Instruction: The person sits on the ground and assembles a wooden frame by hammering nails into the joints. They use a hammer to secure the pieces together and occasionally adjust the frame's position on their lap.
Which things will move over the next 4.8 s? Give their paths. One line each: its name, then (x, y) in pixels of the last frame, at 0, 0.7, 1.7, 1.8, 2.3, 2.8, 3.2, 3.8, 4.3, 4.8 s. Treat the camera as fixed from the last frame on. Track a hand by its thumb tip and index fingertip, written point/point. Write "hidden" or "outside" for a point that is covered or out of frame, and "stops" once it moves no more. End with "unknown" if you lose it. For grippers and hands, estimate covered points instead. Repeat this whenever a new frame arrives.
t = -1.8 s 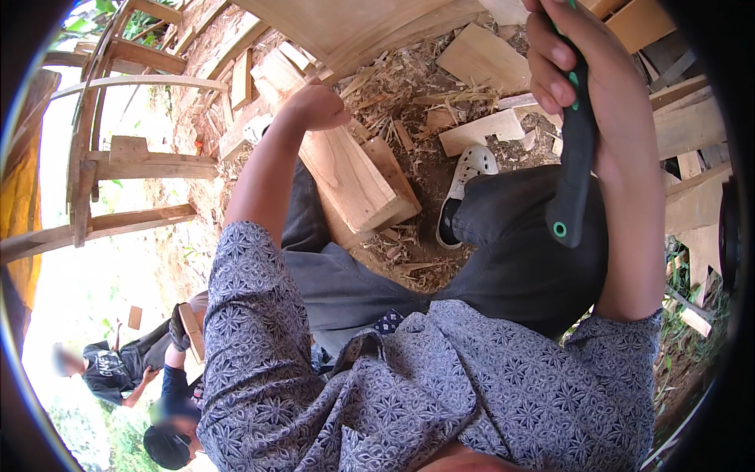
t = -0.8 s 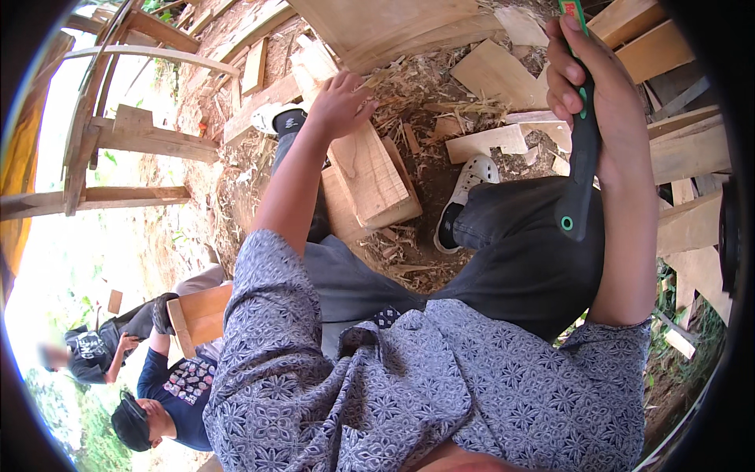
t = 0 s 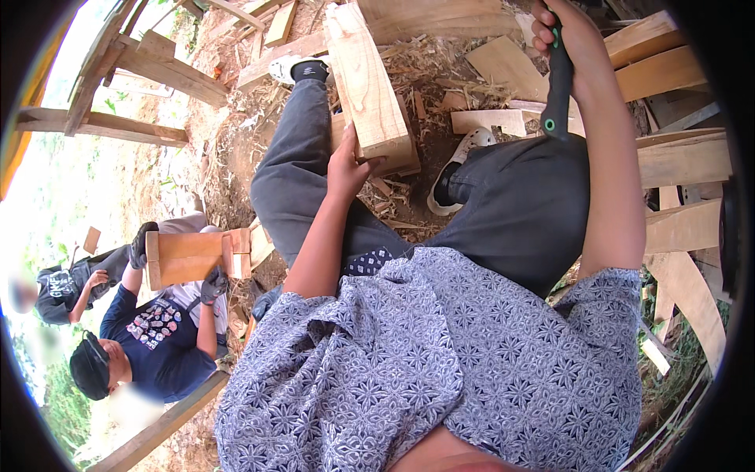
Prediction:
green and black claw hammer: (557, 41) (532, 26) (543, 23) (550, 24) (585, 11) (583, 17) (594, 24) (617, 43) (507, 102) (485, 161)
pale wooden frame: (367, 85) (357, 104) stops
small metal nail: hidden hidden hidden hidden hidden hidden hidden hidden (275, 246) (362, 143)
left hand: (383, 162)/(353, 122) (211, 202)/(217, 192) (136, 456)/(67, 377) (147, 344)/(137, 228) (343, 312)/(345, 313) (318, 303)/(312, 300) (314, 302)/(309, 301) (307, 298)/(306, 297) (270, 244)/(269, 249) (361, 149)/(361, 147)
right hand: outside outside outside outside outside outside outside (605, 9)/(592, 8) (494, 65)/(480, 75) (475, 135)/(464, 143)

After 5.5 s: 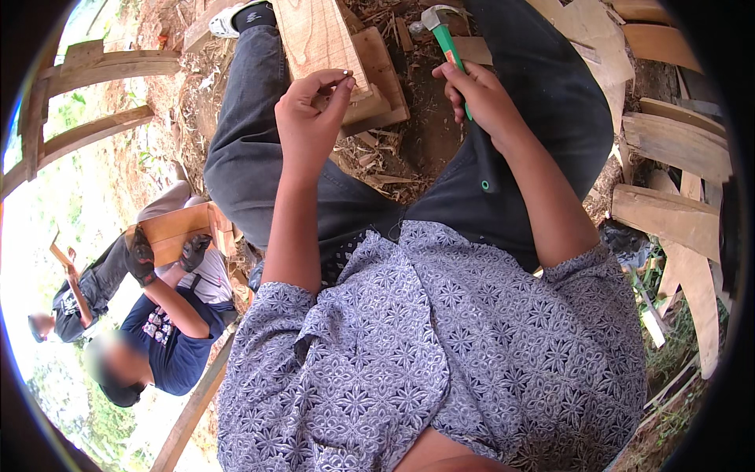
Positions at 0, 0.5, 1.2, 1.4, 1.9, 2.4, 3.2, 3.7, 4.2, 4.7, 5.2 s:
green and black claw hammer: (464, 92) (458, 93) (460, 86) (456, 87) (453, 88) (456, 93) (473, 64) (481, 43) (457, 72) (472, 64) (480, 43)
small metal nail: (344, 77) (345, 79) (351, 74) (351, 71) (351, 66) (354, 74) (371, 71) (375, 57) (382, 56) (380, 58) (375, 56)
left hand: (349, 82)/(344, 77) (349, 86)/(343, 79) (355, 80)/(349, 75) (356, 78)/(350, 73) (353, 72)/(350, 66) (357, 80)/(352, 74) (369, 78)/(368, 71) (376, 63)/(372, 58) (383, 61)/(380, 58) (382, 63)/(377, 60) (359, 55)/(358, 47)
right hand: (446, 63)/(435, 79) (442, 65)/(431, 80) (442, 62)/(432, 75) (438, 63)/(427, 74) (435, 65)/(426, 79) (437, 69)/(427, 82) (456, 63)/(442, 38) (460, 54)/(443, 22) (452, 66)/(438, 37) (453, 63)/(439, 24) (459, 50)/(447, 12)

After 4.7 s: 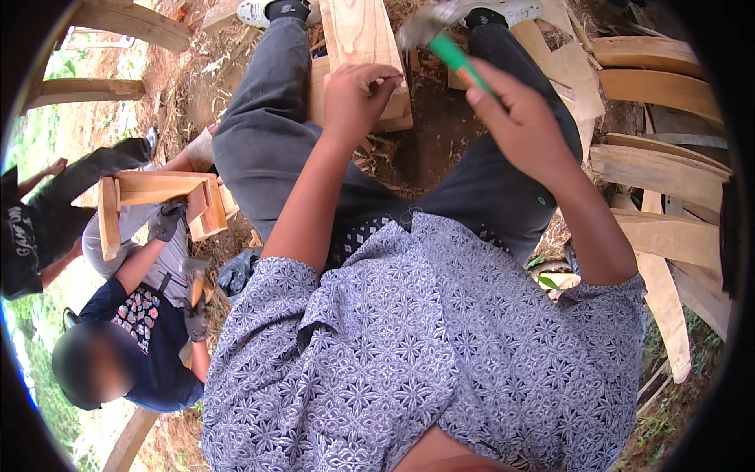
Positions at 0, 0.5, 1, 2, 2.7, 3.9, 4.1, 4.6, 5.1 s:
green and black claw hammer: (487, 94) (497, 78) (511, 41) (489, 78) (468, 115) (495, 96) (521, 51) (545, 74) (470, 124)
pale wooden frame: (359, 35) (359, 35) (362, 43) (371, 46) (372, 47) (378, 49) (371, 52) (372, 53) (379, 52)
left hand: (396, 82)/(392, 78) (377, 71)/(378, 63) (361, 61)/(352, 46) (369, 63)/(355, 50) (372, 61)/(358, 48) (375, 61)/(362, 47) (372, 65)/(353, 52) (374, 65)/(355, 51) (379, 64)/(361, 49)
right hand: (473, 91)/(465, 56) (480, 80)/(474, 47) (490, 51)/(481, 17) (477, 76)/(469, 59) (452, 119)/(450, 103) (484, 94)/(486, 74) (491, 63)/(488, 44) (486, 74)/(480, 58) (452, 118)/(455, 114)

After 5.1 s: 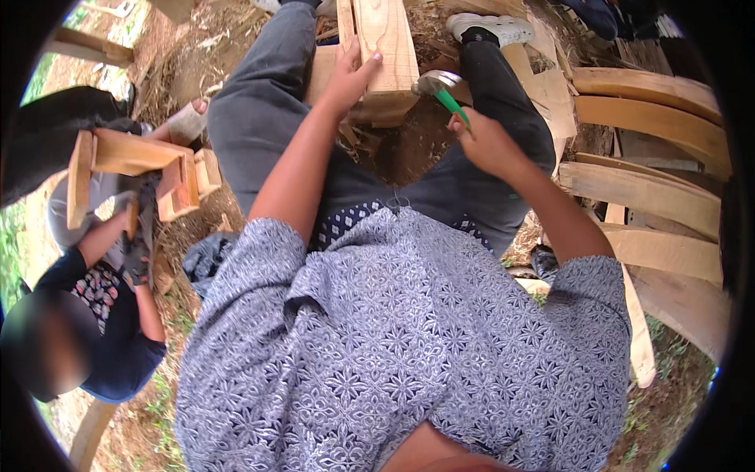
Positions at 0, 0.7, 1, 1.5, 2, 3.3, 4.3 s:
green and black claw hammer: (467, 125) (487, 86) (451, 102) (441, 106) (445, 103) (441, 107) (437, 107)
pale wooden frame: (380, 45) (365, 52) (361, 46) (373, 46) (385, 46) (355, 52) (355, 52)
left hand: (380, 55)/(362, 39) (336, 65)/(342, 50) (291, 70)/(301, 59) (309, 69)/(316, 61) (358, 66)/(344, 53) (241, 269)/(237, 263) (230, 259)/(227, 259)
right hand: (450, 116)/(452, 113) (473, 66)/(458, 69) (442, 82)/(429, 90) (431, 94)/(418, 101) (434, 84)/(430, 92) (428, 89)/(430, 96) (425, 90)/(425, 95)

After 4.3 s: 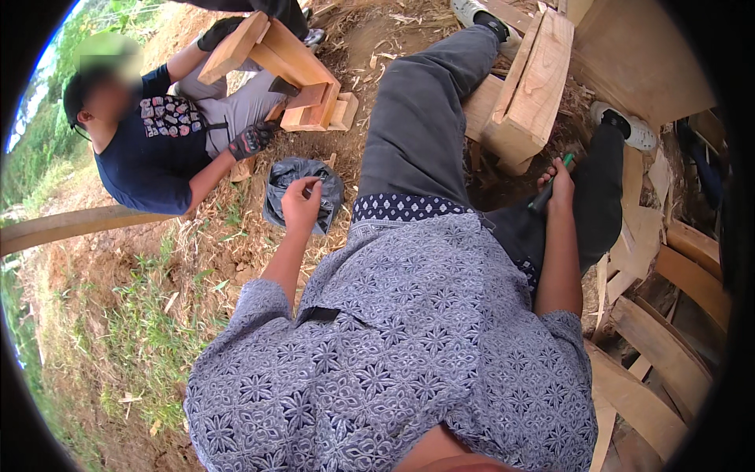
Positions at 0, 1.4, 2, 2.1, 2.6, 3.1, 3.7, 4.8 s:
green and black claw hammer: (557, 177) (537, 159) (536, 160) (536, 161) (539, 161) (572, 173) (566, 166) (572, 155)
small metal nail: (320, 181) (467, 104) (468, 106) (468, 107) (475, 101) (489, 103) (504, 112) (502, 113)
left hand: (318, 184)/(315, 181) (472, 99)/(476, 95) (473, 99)/(476, 95) (473, 99)/(476, 94) (475, 101)/(478, 97) (489, 107)/(491, 104) (504, 114)/(505, 110) (502, 115)/(505, 109)
right hand: (555, 157)/(552, 161) (540, 139)/(532, 150) (537, 139)/(531, 149) (537, 139)/(531, 150) (539, 140)/(531, 150) (563, 163)/(560, 144) (557, 163)/(561, 130) (556, 155)/(559, 126)

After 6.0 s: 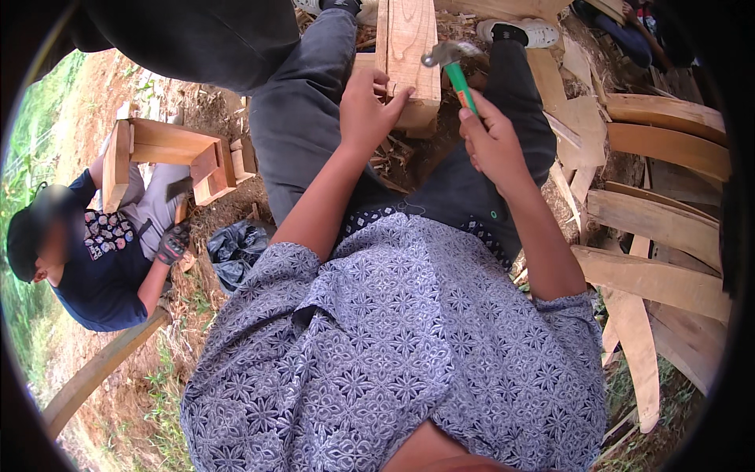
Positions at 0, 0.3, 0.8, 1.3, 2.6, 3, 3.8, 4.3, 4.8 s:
green and black claw hammer: (472, 116) (461, 120) (462, 127) (451, 121) (497, 98) (519, 85) (485, 99) (530, 67) (522, 90)
left hand: (404, 89)/(388, 85) (398, 84)/(380, 83) (402, 86)/(380, 78) (409, 106)/(389, 76) (404, 100)/(389, 74) (409, 111)/(367, 73) (402, 110)/(379, 84) (397, 109)/(381, 85) (388, 82)/(388, 85)
right hand: (461, 112)/(454, 91) (454, 121)/(447, 102) (453, 126)/(449, 108) (445, 119)/(436, 100) (485, 80)/(473, 65) (491, 78)/(488, 46) (469, 93)/(466, 68) (491, 73)/(484, 57) (478, 82)/(481, 50)

